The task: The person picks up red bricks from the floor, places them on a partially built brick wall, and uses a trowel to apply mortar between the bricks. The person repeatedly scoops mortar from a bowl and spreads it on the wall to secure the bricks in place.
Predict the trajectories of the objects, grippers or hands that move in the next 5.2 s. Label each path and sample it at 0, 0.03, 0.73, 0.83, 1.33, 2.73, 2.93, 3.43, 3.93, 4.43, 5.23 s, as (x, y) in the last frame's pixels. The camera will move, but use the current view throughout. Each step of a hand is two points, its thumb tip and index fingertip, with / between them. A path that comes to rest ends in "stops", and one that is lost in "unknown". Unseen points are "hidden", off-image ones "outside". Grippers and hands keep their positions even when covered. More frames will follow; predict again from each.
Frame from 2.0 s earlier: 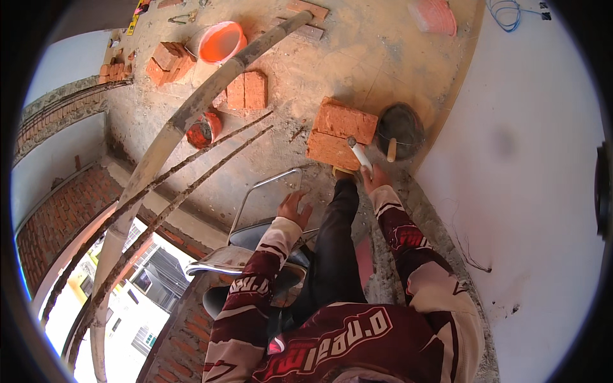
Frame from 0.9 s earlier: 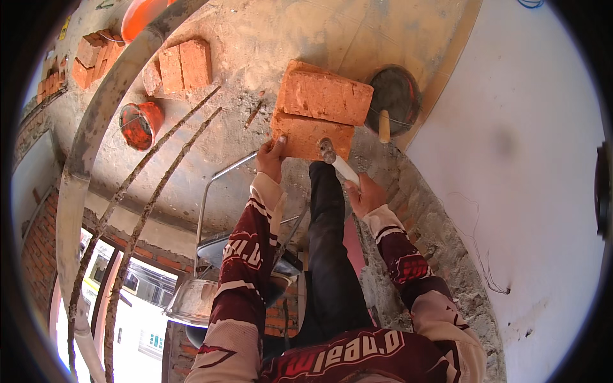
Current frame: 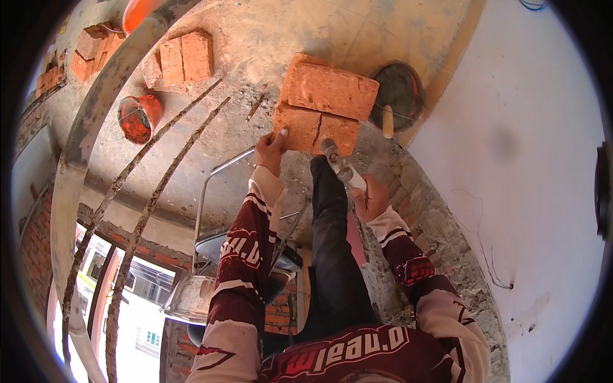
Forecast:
hammer with white handle: (343, 168) (356, 164) (369, 141) (368, 146) (272, 65) hidden (401, 167) hidden hidden hidden hidden
red half brick: (297, 128) (297, 128) (258, 183) (259, 198) (284, 265) (258, 349) (229, 380) outside (214, 365) outside outside
red half brick: (338, 134) (338, 134) (330, 134) (331, 142) (247, 89) (242, 34) (242, 34) (242, 34) (242, 34) hidden hidden
whole red brick: (331, 91) (331, 91) (331, 91) (331, 91) (331, 91) (311, 88) (296, 187) outside (245, 363) (233, 377) outside
left hand: (283, 129)/(279, 133) (283, 129)/(280, 134) (248, 188)/(258, 194) (250, 202)/(261, 207) (278, 260)/(284, 258) (253, 329)/(258, 311) (228, 356)/(229, 329) outside/(181, 375) (222, 356)/(199, 352) (227, 375)/(200, 358) outside/(211, 382)
right hand: (351, 185)/(357, 181) (354, 185)/(360, 182) (337, 144)/(349, 145) (332, 153)/(347, 153) (252, 102)/(272, 100) (325, 117)/(326, 74) (303, 202)/(290, 151) outside/(205, 379) (208, 365)/(194, 332) outside outside

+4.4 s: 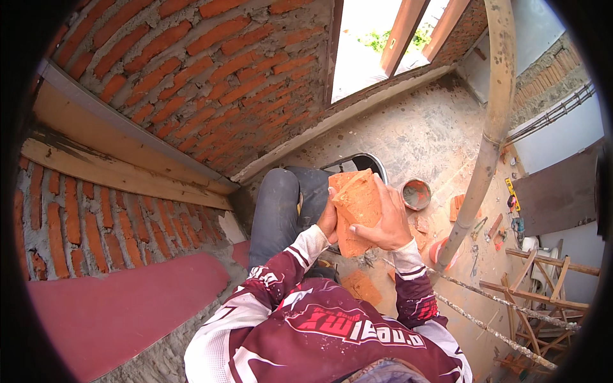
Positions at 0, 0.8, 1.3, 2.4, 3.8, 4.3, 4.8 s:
red half brick: (358, 198) (265, 36) outside hidden hidden hidden hidden
whole red brick: (349, 230) (273, 96) (196, 20) (108, 98) (109, 216) (113, 206) (114, 214)
left hand: (327, 185)/(360, 186) (269, 74)/(296, 82) outside (86, 139)/(121, 109) (109, 259)/(121, 217) (111, 247)/(126, 208) (113, 253)/(128, 215)
right hand: (355, 225)/(381, 173) (271, 63)/(299, 28) outside unknown

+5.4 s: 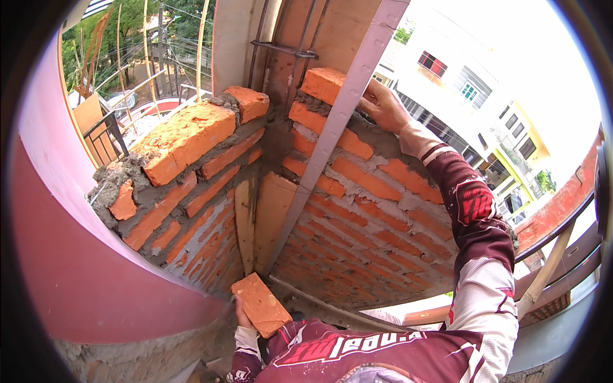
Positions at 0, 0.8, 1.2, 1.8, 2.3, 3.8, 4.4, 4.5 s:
whole red brick: (261, 304) (261, 307) (259, 310) (263, 298) (341, 231) (402, 129) stops
left hand: (234, 296)/(252, 286) (233, 298)/(251, 289) (233, 303)/(249, 293) (237, 287)/(254, 279) (305, 230)/(331, 210) (289, 278)/(297, 277) stops
right hand: (354, 99)/(355, 91) (345, 60)/(339, 59) (316, 53)/(325, 60) (315, 58)/(323, 60) (367, 263)/(375, 194) (393, 112)/(388, 91) (377, 105)/(370, 92) (376, 101)/(368, 90)

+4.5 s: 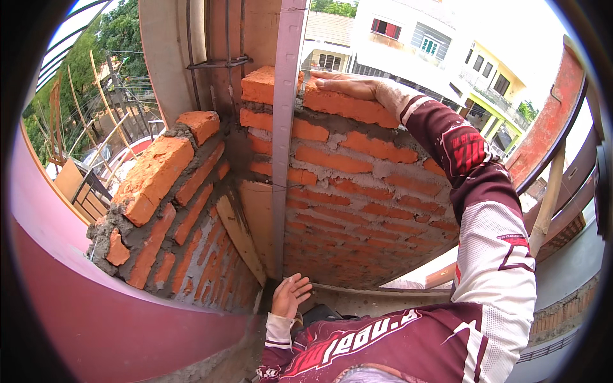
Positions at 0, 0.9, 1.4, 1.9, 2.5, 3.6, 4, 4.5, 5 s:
left hand: (291, 278)/(300, 274) (299, 282)/(307, 280) (285, 287)/(293, 284) (299, 249)/(299, 243) (253, 95)/(274, 77) (259, 102)/(268, 90) (254, 103)/(265, 91) (252, 86)/(257, 72) (333, 106)/(323, 81)
right hand: (319, 82)/(312, 74) (315, 59)/(318, 62) (341, 103)/(338, 83) (361, 90)/(368, 56) (364, 280)/(363, 274) (388, 142)/(390, 117) (355, 108)/(350, 87) (365, 92)/(363, 65) (356, 120)/(351, 89)

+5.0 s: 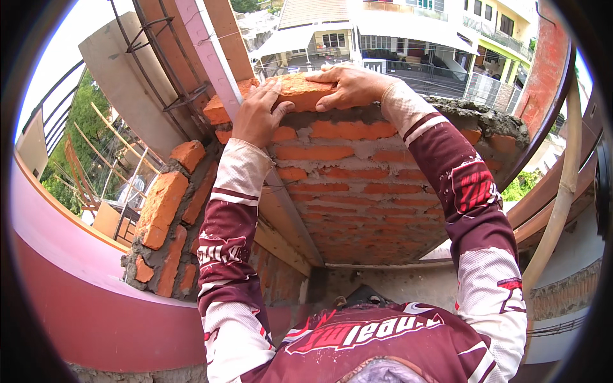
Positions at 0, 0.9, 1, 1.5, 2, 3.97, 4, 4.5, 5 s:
left hand: (292, 102)/(277, 81) (285, 101)/(271, 83) (283, 101)/(269, 83) (402, 185)/(403, 161) (405, 291)/(416, 280) (399, 307)/(409, 301) (405, 309)/(415, 304) (388, 351)/(397, 350) (357, 362)/(362, 364)
right hand: (319, 108)/(311, 77) (360, 280)/(367, 268) (379, 309)/(386, 309) (377, 330)/(375, 336) (374, 329)/(368, 332) (341, 360)/(336, 362) (339, 361)/(335, 364) (338, 365)/(336, 368) (342, 367)/(331, 371)

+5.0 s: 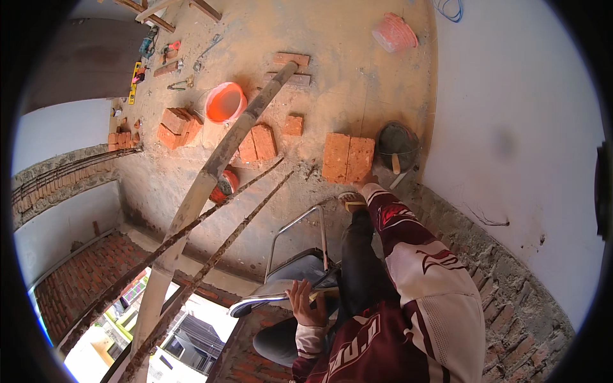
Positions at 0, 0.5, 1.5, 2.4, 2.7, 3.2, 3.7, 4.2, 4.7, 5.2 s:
whole red brick: (360, 160) (362, 161) (306, 223) (231, 313) (211, 367) (341, 356) (388, 321) (365, 324) outside (368, 364)
whole red brick: (335, 157) (335, 157) (335, 157) (341, 159) (355, 176) (310, 250) (259, 324) outside hidden hidden
left hand: (318, 293)/(309, 284) (307, 275)/(302, 269) (318, 231)/(310, 226) (256, 281)/(244, 279) (243, 336)/(234, 338) (351, 343)/(357, 346) (380, 313)/(383, 314) (369, 320)/(373, 315) (343, 381)/(342, 373) (377, 358)/(383, 353)
right hand: (351, 185)/(369, 171) (345, 180)/(368, 157) (328, 236)/(333, 199) (340, 162)/(344, 153) (378, 173)/(354, 163) (314, 228)/(302, 222) (254, 332)/(255, 314) outside unknown

